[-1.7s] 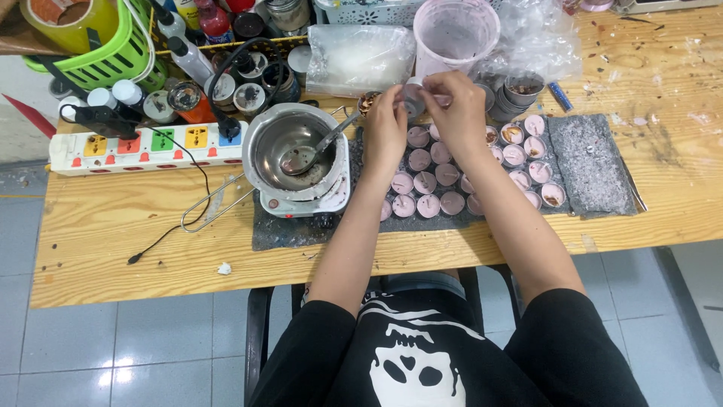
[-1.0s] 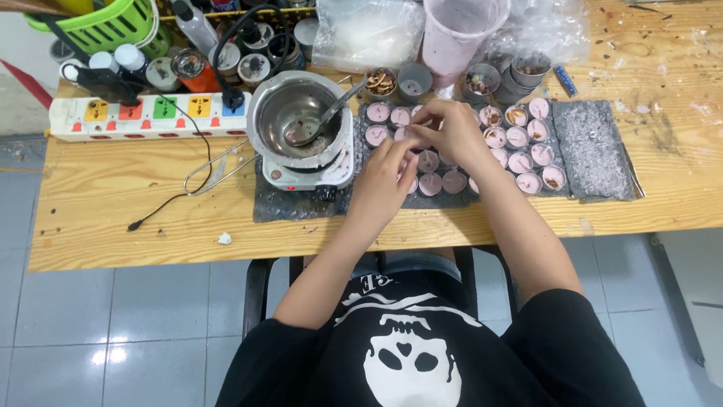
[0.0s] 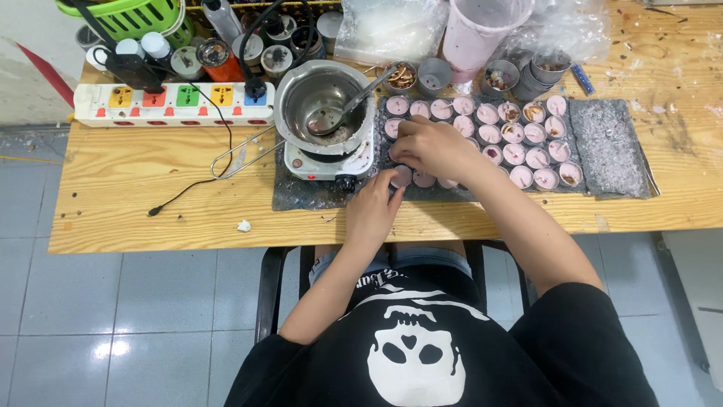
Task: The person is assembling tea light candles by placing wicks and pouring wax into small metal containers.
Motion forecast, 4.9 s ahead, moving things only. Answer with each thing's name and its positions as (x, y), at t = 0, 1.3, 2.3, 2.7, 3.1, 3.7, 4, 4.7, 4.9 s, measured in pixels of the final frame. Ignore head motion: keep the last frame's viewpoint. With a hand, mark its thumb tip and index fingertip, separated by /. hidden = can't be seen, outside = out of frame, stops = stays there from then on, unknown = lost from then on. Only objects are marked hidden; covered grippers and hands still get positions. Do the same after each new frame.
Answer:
pink tea light candle: (399, 153) (447, 80) (442, 80) (443, 86) (440, 89) (450, 75) stops
left hand: (402, 189)/(394, 174) (437, 78)/(436, 71) (431, 80)/(437, 72) (442, 91)/(442, 81) (435, 91)/(433, 86) (449, 91)/(441, 71) (448, 90)/(442, 74) (446, 92)/(441, 82) (442, 89)/(431, 73)
right hand: (401, 162)/(399, 159) (454, 84)/(462, 78) (458, 77)/(452, 70) (457, 79)/(449, 70) (455, 81)/(448, 73) (466, 67)/(458, 62) stops

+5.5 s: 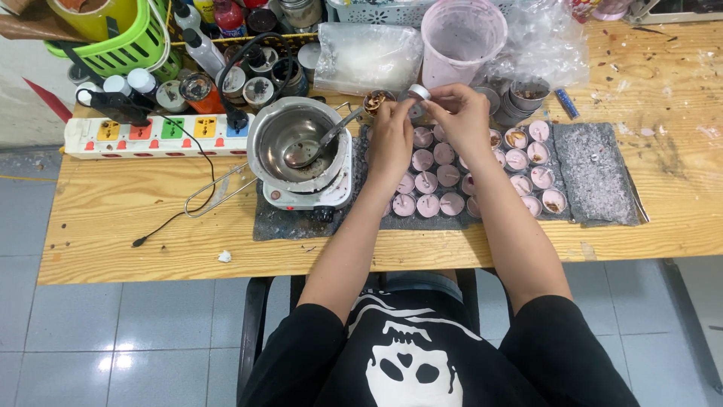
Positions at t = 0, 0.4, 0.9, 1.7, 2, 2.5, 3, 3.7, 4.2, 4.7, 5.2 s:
left hand: (406, 118)/(411, 101) (409, 129)/(410, 104) (414, 114)/(408, 112) (419, 112)/(413, 102) (417, 110)/(414, 99) (417, 111)/(413, 102) (417, 111)/(411, 104) (410, 106)/(402, 83) (417, 105)/(414, 82) (414, 104)/(412, 83) (403, 99)/(399, 85)

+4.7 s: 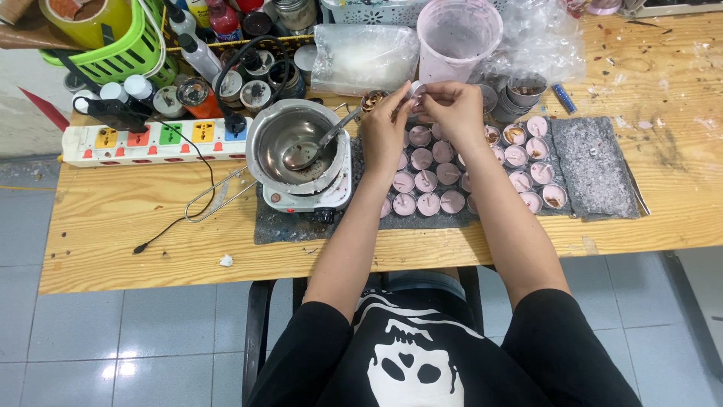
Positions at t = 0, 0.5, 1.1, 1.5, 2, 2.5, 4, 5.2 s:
pink tea light candle: (416, 90) (405, 92) (404, 95) (407, 96) (409, 98) (405, 92) (378, 162) hidden
metal spoon: (321, 142) (321, 142) (321, 142) (321, 142) (321, 142) (321, 142) (321, 142) (337, 163)
steel melting pot with wire handle: (296, 146) (296, 146) (296, 146) (296, 146) (296, 146) (296, 146) (296, 146) (313, 145)
left hand: (410, 102)/(407, 82) (399, 97)/(395, 84) (397, 99)/(392, 87) (400, 99)/(394, 87) (402, 98)/(396, 89) (400, 98)/(398, 85) (252, 199)/(216, 159) (265, 200)/(244, 179)
right hand: (425, 97)/(421, 91) (426, 95)/(424, 89) (421, 107)/(415, 89) (419, 109)/(417, 100) (417, 111)/(422, 109) (420, 107)/(422, 105) (385, 168)/(379, 163) (363, 143)/(357, 146)

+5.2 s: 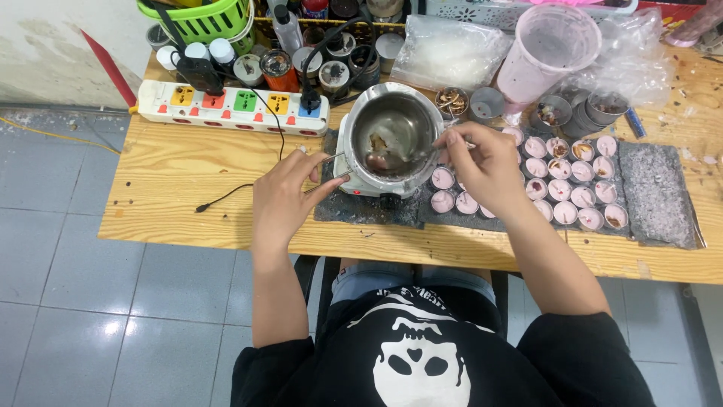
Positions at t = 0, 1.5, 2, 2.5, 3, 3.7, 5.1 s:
pink tea light candle: hidden (397, 145) (373, 141) stops
metal spoon: (416, 156) (392, 140) (409, 133) (406, 130) (405, 115) (413, 136) (413, 136)
left hand: (340, 182)/(324, 158) (337, 176)/(325, 148) (336, 175)/(323, 150) (336, 174)/(323, 147) (335, 174)/(323, 146) (372, 191)/(369, 170) (476, 222)/(478, 208)
right hand: (449, 140)/(440, 142) (397, 147)/(400, 139) (437, 112)/(456, 106) (440, 118)/(434, 111) (437, 113)/(435, 109) (498, 141)/(500, 134) (475, 169)/(484, 144)

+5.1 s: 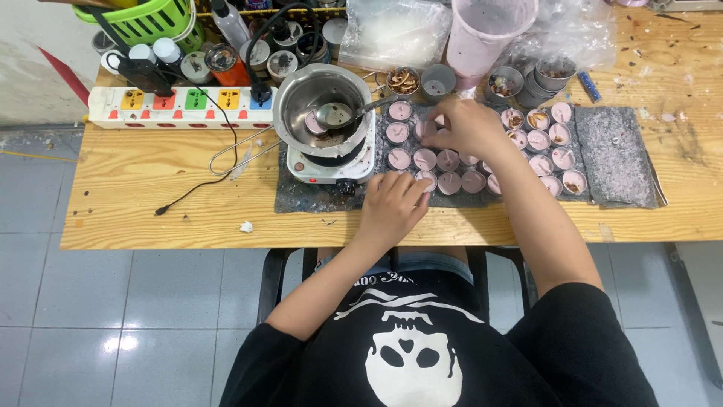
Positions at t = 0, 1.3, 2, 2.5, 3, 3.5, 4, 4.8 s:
pink tea light candle: (426, 129) (454, 111) (446, 111) (452, 114) (445, 122) stops
stack of empty metal tea light cups: (437, 80) (437, 80) (437, 80) (437, 80) (437, 80) (437, 80) (442, 75) (470, 64)
left hand: (425, 194)/(426, 180) (437, 158)/(413, 128) (442, 174)/(421, 146) (442, 164)/(422, 153) (450, 160)/(431, 154) (449, 152)/(433, 142) (458, 142)/(436, 110) (460, 139)/(435, 102)
right hand: (425, 143)/(434, 117) (456, 125)/(449, 105) (438, 119)/(447, 98) (455, 114)/(455, 101) (452, 121)/(459, 112) (459, 112)/(463, 103) (454, 92)/(454, 78) (480, 77)/(485, 69)

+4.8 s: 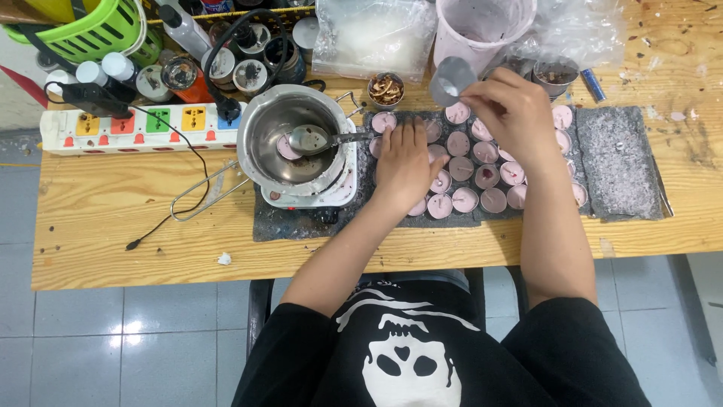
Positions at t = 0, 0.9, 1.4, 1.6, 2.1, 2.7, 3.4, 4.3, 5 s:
pink tea light candle: (430, 130) (430, 130) (432, 129) (430, 122) (433, 128) (432, 129) (438, 123) (437, 119) (437, 114)
stack of empty metal tea light cups: (452, 81) (429, 95) stops
left hand: (446, 157)/(417, 118) (413, 146)/(422, 129) (415, 145)/(413, 124) (431, 133)/(422, 115) (430, 122)/(427, 117) (434, 124)/(429, 122) (425, 95)/(432, 87) (444, 137)/(440, 103) (442, 134)/(436, 100)
right hand: (463, 99)/(468, 91) (447, 131)/(444, 120) (440, 135)/(443, 126) (444, 130)/(443, 120) (444, 126)/(445, 120) (446, 127)/(447, 122) (451, 122)/(454, 116) (451, 117)/(453, 110) (454, 118)/(451, 103)

